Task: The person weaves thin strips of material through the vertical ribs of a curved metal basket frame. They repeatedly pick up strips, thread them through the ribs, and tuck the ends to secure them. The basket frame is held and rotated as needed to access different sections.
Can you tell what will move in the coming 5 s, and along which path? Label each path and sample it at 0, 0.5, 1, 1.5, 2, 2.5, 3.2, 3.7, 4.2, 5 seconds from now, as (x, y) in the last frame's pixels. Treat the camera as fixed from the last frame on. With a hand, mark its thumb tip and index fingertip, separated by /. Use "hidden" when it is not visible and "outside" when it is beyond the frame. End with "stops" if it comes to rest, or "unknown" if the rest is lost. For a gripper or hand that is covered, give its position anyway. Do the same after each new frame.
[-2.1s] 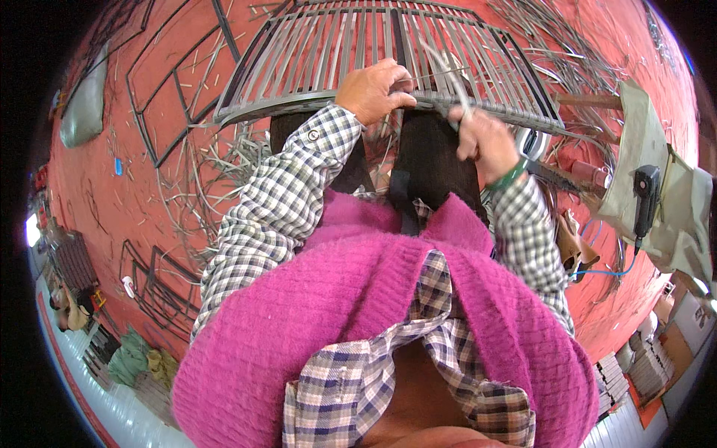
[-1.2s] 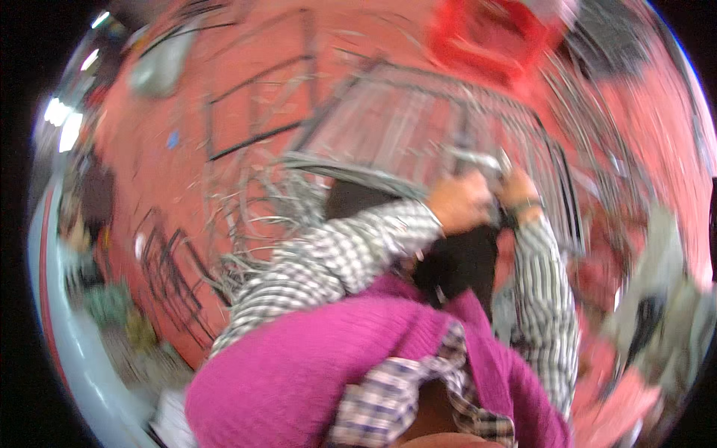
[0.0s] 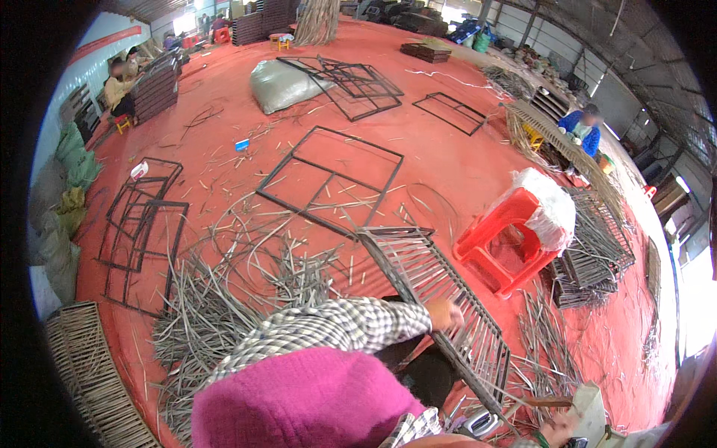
curved ribbed metal basket frame: (446, 297) (452, 312) (453, 304) (457, 307) (457, 304) (463, 309) (465, 307) (463, 307) (465, 315) (471, 322)
thin gray weaving strip: (504, 392) (445, 235) (470, 361) (486, 359) (473, 345) (476, 374) (474, 376) (465, 375) (485, 363) (501, 413)
left hand: (454, 318)/(456, 315) (447, 244)/(447, 245) (450, 345)/(455, 338) (455, 353)/(455, 345) (455, 354)/(461, 345) (456, 355)/(471, 351) (464, 372)/(463, 363) (463, 371)/(472, 365) (468, 368)/(470, 365) (462, 396)/(461, 387)
right hand: (547, 390)/(548, 385) (507, 406)/(513, 398) (478, 363)/(476, 358) (475, 354)/(471, 355) (473, 342)/(479, 340) (489, 386)/(487, 379) (483, 363)/(482, 364) (481, 364)/(493, 361) (493, 409)/(491, 398) (485, 406)/(483, 403)

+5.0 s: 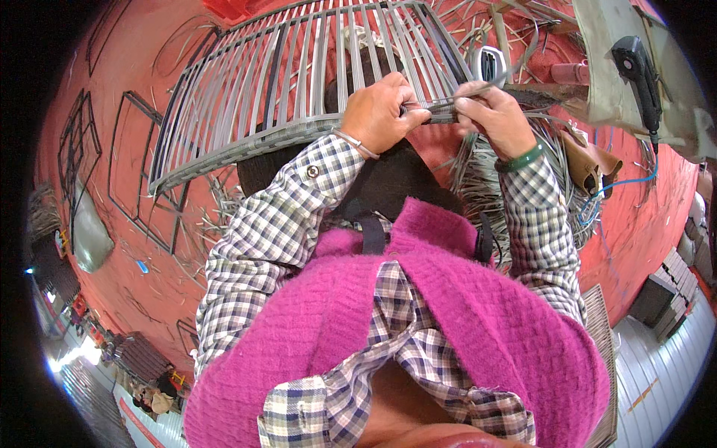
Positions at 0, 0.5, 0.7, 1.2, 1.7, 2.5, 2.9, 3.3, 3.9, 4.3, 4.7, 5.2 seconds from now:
curved ribbed metal basket frame: (297, 73) (295, 73) (294, 74) (288, 71) (292, 71) (289, 69) (286, 69) (288, 75) (280, 77) (277, 82) stops
thin gray weaving strip: (493, 83) (450, 93) (451, 97) (436, 88) (455, 122) (462, 61) (459, 57) (456, 63) (456, 55) (465, 70) (465, 83) (498, 89)
left hand: (424, 119)/(409, 111) (427, 111)/(423, 95) (425, 108)/(429, 90) (425, 106)/(423, 88) (416, 111)/(415, 87) (456, 86)/(443, 84) (457, 84)/(441, 85) (449, 73)/(441, 76) (441, 57)/(436, 61) (456, 65)/(451, 69) (458, 63)/(446, 64) (444, 98)/(430, 83)
right hand: (464, 96)/(458, 92) (424, 66)/(427, 46) (424, 71)/(434, 50) (423, 65)/(432, 58) (494, 110)/(483, 116) (447, 61)/(455, 57) (447, 63)/(463, 58) (456, 77)/(470, 70) (455, 61)/(464, 66) (468, 57)/(456, 57) (472, 62)/(460, 70) (538, 65)/(529, 68)

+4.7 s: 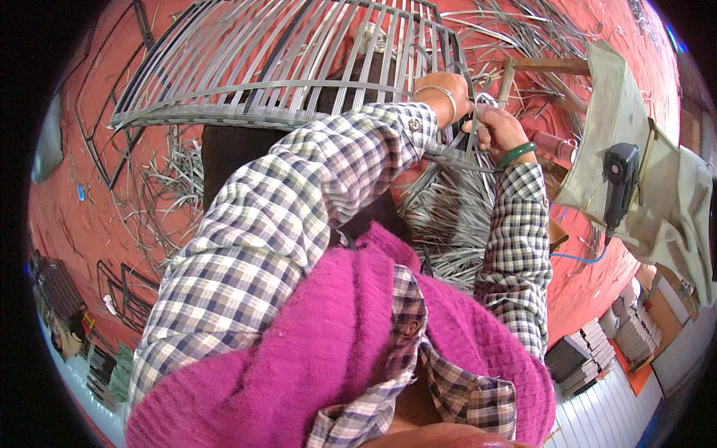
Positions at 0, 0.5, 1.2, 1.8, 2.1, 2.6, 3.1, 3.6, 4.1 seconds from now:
curved ribbed metal basket frame: (289, 54) (295, 57) (314, 51) (340, 47) (347, 35) (329, 41) (336, 40) (308, 57) (322, 21)
thin gray weaving strip: (465, 125) (495, 146) (492, 175) hidden hidden hidden hidden hidden hidden
left hand: (468, 106)/(455, 101) (446, 137)/(437, 117) (420, 136)/(418, 107) (332, 135)/(337, 105) (336, 140)/(338, 111) (338, 149)/(341, 117) (345, 138)/(348, 109) (356, 116)/(358, 89) (243, 45)/(236, 8)
right hand: (481, 111)/(466, 112) (540, 141)/(531, 141) (551, 266)/(551, 266) (503, 183)/(502, 173) (553, 85)/(552, 67) (455, 66)/(449, 51) (534, 103)/(536, 87) (437, 154)/(448, 126) (526, 99)/(549, 66)

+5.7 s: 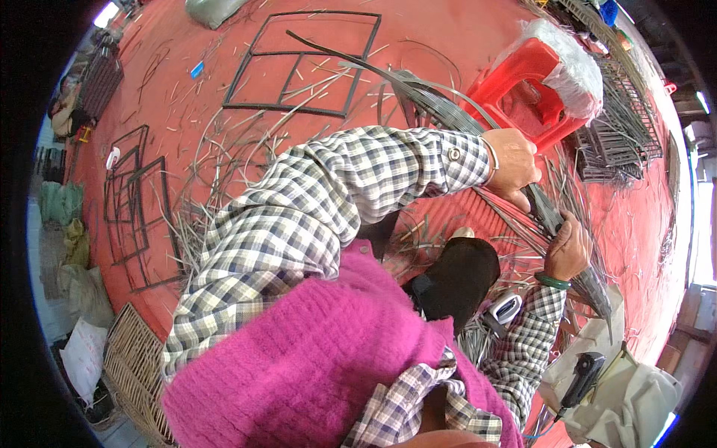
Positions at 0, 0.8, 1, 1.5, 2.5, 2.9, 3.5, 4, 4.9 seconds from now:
curved ribbed metal basket frame: (493, 179) (513, 220) (494, 186) (431, 92) (465, 185) (466, 196) stops
long gray weaving strip: hidden hidden hidden hidden hidden hidden (417, 199) (432, 183) (473, 171)
left hand: (524, 212)/(520, 176) (582, 224)/(580, 202) (572, 182)/(569, 156) (359, 34)/(356, 44) (468, 208)/(460, 219) (410, 206)/(413, 211) (403, 222)/(397, 222) (317, 145)/(317, 149) (427, 166)/(430, 151)
right hand: (566, 220)/(566, 211) (528, 285)/(528, 277) (517, 290)/(515, 281) (369, 263)/(407, 213) (529, 291)/(538, 267) (516, 294)/(528, 273) (418, 214)/(414, 200) (556, 223)/(550, 217) (546, 195)/(529, 192)

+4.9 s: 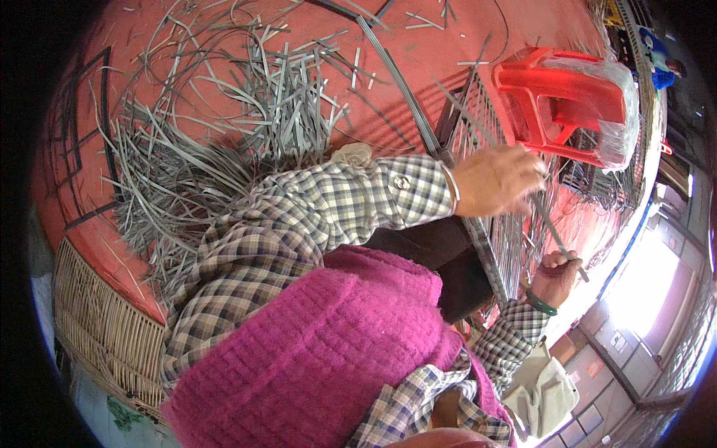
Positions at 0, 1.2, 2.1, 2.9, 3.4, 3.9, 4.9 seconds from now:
long gray weaving strip: (551, 224) (515, 191) (482, 164) (467, 161) (472, 143) (496, 168) (440, 130)
left hand: (533, 214)/(536, 192) (482, 123)/(474, 118) (474, 139)/(465, 131) (480, 124)/(467, 113) (500, 80)/(492, 72) (470, 147)/(461, 144) (448, 140)/(437, 132)
right hand: (581, 267)/(571, 255) (549, 265)/(548, 262) (485, 201)/(482, 193) (471, 208)/(473, 196) (476, 196)/(475, 186) (513, 187)/(517, 178) (434, 128)/(435, 126)

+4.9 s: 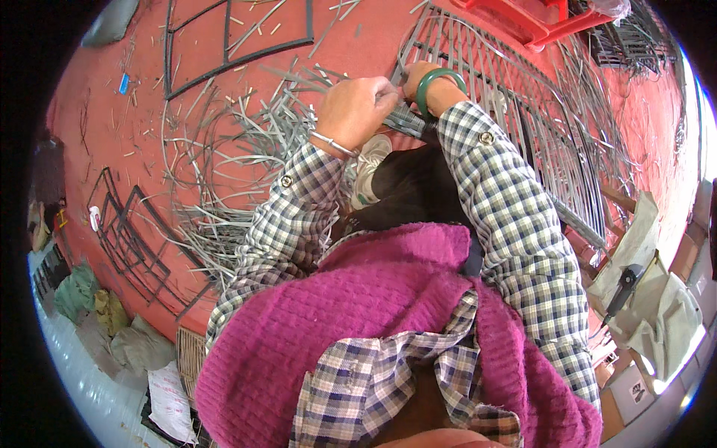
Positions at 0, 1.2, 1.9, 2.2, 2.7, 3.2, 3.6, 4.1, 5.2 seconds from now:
curved ribbed metal basket frame: (510, 118) (512, 132) (512, 136) (500, 135) (499, 122) (495, 116) (494, 110) (490, 103) (482, 112)
long gray weaving strip: (401, 87) (443, 101) (676, 220) (557, 104) hidden hidden hidden hidden hidden
left hand: (394, 95)/(386, 94) (356, 82)/(345, 61) (442, 158)/(450, 130) (398, 114)/(395, 96) (394, 118)/(386, 107) (392, 115)/(387, 106) (392, 106)/(388, 101) (388, 69)/(368, 71) (383, 119)/(383, 111)
right hand: (404, 87)/(409, 83) (446, 140)/(438, 130) (696, 230)/(692, 220) (651, 215)/(647, 212) (611, 165)/(616, 145) (645, 139)/(650, 137) (463, 157)/(456, 133) (463, 152)/(454, 131) (457, 155)/(446, 137)

